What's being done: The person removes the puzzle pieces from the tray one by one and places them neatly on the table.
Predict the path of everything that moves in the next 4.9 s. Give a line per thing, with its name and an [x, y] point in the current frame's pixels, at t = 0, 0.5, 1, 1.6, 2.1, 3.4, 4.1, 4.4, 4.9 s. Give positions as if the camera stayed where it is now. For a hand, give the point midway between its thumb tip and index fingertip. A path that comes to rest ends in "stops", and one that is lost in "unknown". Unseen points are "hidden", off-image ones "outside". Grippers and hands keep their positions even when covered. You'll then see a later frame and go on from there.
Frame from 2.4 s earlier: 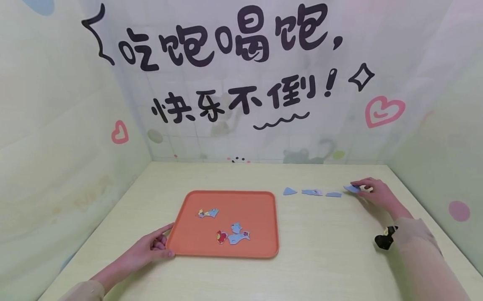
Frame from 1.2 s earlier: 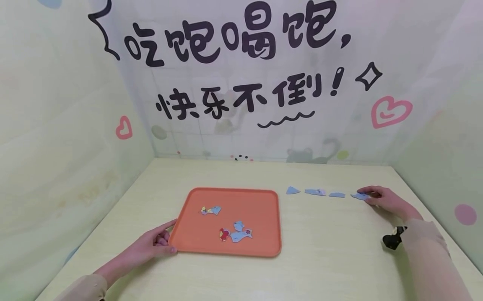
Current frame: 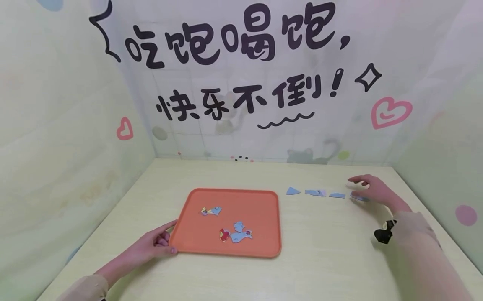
blue and yellow puzzle piece: [211, 212] [211, 212] [211, 212] [211, 212] [211, 212] [213, 215] [213, 215] [213, 210] [233, 206]
right hand: [339, 186] [303, 175] [266, 173] [226, 178] [210, 191] [208, 214] [208, 214] [208, 211] [227, 207]

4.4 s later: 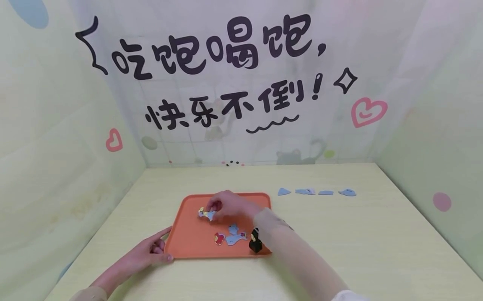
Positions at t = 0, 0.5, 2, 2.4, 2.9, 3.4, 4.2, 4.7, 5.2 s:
blue and yellow puzzle piece: [207, 214] [225, 209] [284, 210] [287, 215] stops
right hand: [202, 216] [220, 210] [278, 213] [280, 218] [280, 219] [280, 219] [274, 214] [247, 225] [234, 232]

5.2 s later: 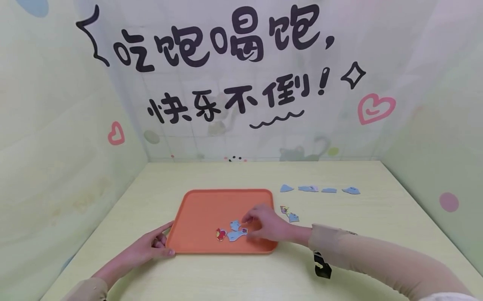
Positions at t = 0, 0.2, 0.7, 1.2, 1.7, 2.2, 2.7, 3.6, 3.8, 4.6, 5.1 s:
long blue puzzle piece with purple spot: [237, 235] [237, 235] [237, 237] [242, 232] [256, 219] [278, 205] [299, 201] [312, 212] stops
right hand: [236, 229] [234, 232] [234, 236] [239, 229] [254, 215] [275, 202] [295, 198] [309, 210] [309, 212] stops

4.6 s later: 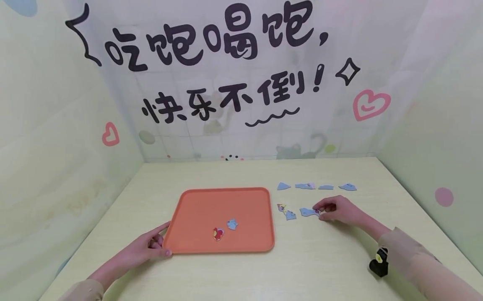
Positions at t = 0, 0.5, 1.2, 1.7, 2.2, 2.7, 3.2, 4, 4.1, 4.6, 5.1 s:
small blue star-like puzzle piece: [232, 224] [232, 224] [232, 224] [232, 224] [232, 224] [232, 224] [233, 224] [233, 225] [234, 224] [247, 210] [265, 199]
right hand: [307, 212] [307, 213] [297, 206] [271, 203] [242, 212] [223, 220] [222, 224] [224, 224] [225, 223] [238, 209] [256, 198]

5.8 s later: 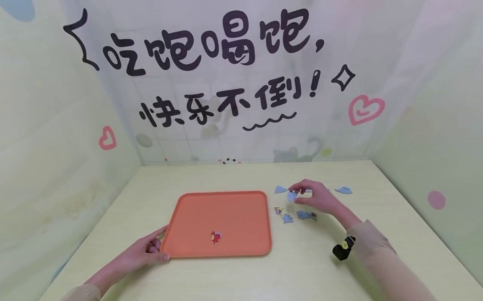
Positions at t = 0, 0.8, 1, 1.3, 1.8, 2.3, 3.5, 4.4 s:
small blue star-like puzzle piece: [292, 196] [325, 206] [329, 209] [331, 213] stops
right hand: [283, 195] [316, 206] [320, 208] [321, 212] [321, 212] [321, 213] [319, 213] [277, 195]

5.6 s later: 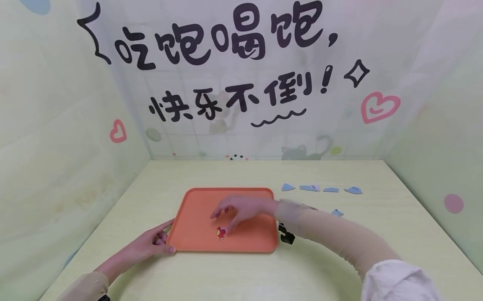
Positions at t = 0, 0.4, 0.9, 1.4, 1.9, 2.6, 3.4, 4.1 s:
red patterned puzzle piece: [222, 233] [222, 234] [226, 231] [241, 213] [266, 200] [304, 193] [343, 196] [358, 209]
right hand: [212, 223] [211, 234] [217, 232] [231, 213] [256, 201] [294, 194] [332, 196] [348, 208]

